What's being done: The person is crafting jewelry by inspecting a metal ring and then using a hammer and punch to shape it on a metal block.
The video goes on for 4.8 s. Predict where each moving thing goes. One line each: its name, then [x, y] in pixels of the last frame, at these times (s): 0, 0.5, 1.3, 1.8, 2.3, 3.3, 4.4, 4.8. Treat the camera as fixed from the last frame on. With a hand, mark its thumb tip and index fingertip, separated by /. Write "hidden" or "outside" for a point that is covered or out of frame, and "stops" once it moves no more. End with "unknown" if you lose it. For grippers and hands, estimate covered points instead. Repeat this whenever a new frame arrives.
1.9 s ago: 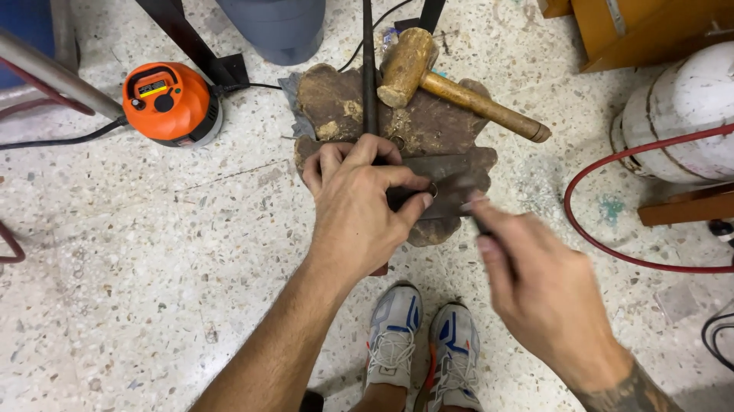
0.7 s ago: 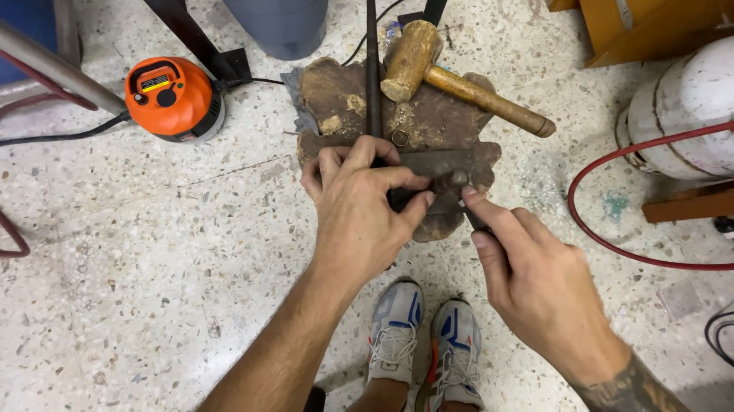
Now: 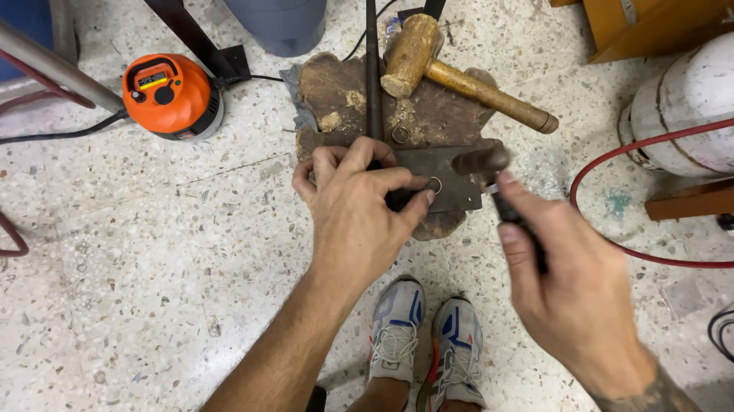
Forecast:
small ball-peen hammer with black handle: [501, 203] [472, 211] [478, 214] [510, 203] [478, 217] [513, 198] [502, 204] [484, 199]
left hand: [434, 199]/[421, 183] [431, 199]/[425, 187] [439, 201]/[429, 190] [432, 200]/[431, 180] [440, 202]/[431, 186] [442, 191]/[428, 171] [446, 193]/[427, 165] [439, 189]/[431, 175]
right hand: [494, 232]/[494, 185] [483, 232]/[478, 189] [491, 238]/[488, 195] [509, 234]/[509, 190] [494, 239]/[491, 197] [510, 229]/[514, 183] [508, 232]/[508, 183] [492, 221]/[492, 175]

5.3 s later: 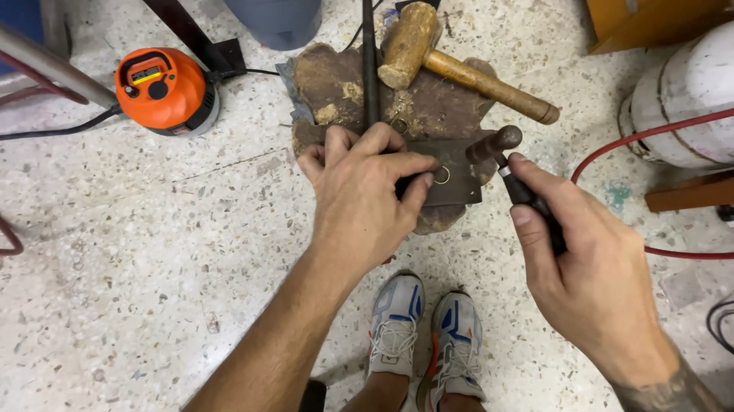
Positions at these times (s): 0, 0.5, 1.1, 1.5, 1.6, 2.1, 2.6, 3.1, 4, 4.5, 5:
small ball-peen hammer with black handle: [513, 184] [533, 192] [554, 195] [547, 194] [545, 195] [544, 197] [510, 206] [486, 204] [490, 203] [463, 209] [498, 199]
small metal ring: [440, 174] [432, 129] [442, 119] stops
small metal ring: [398, 126] hidden hidden hidden hidden [411, 174] [417, 180] stops
left hand: [432, 184]/[430, 162] [442, 154]/[440, 125] [390, 134]/[391, 99] [381, 121]/[385, 120] [401, 133]/[404, 124] [394, 176]/[400, 161] [417, 202]/[411, 161] [419, 197]/[416, 174] [414, 199]/[414, 167] [413, 196]/[413, 175] [414, 197]/[412, 167]
right hand: [512, 216]/[516, 165] [536, 223]/[541, 170] [557, 225]/[564, 172] [551, 226]/[558, 172] [550, 226]/[558, 173] [546, 228]/[553, 176] [515, 239]/[516, 185] [484, 232]/[481, 182] [492, 231]/[492, 181] [475, 229]/[465, 185] [498, 230]/[499, 179]

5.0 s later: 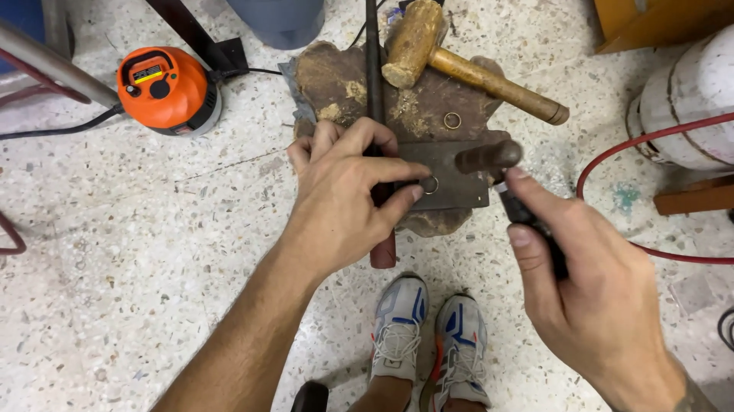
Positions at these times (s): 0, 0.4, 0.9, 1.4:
small ball-peen hammer with black handle: [512, 204] [501, 209] [508, 204] [499, 215]
right hand: [511, 237]/[513, 183] [490, 239]/[484, 190] [515, 235]/[516, 179] [494, 241]/[490, 190]

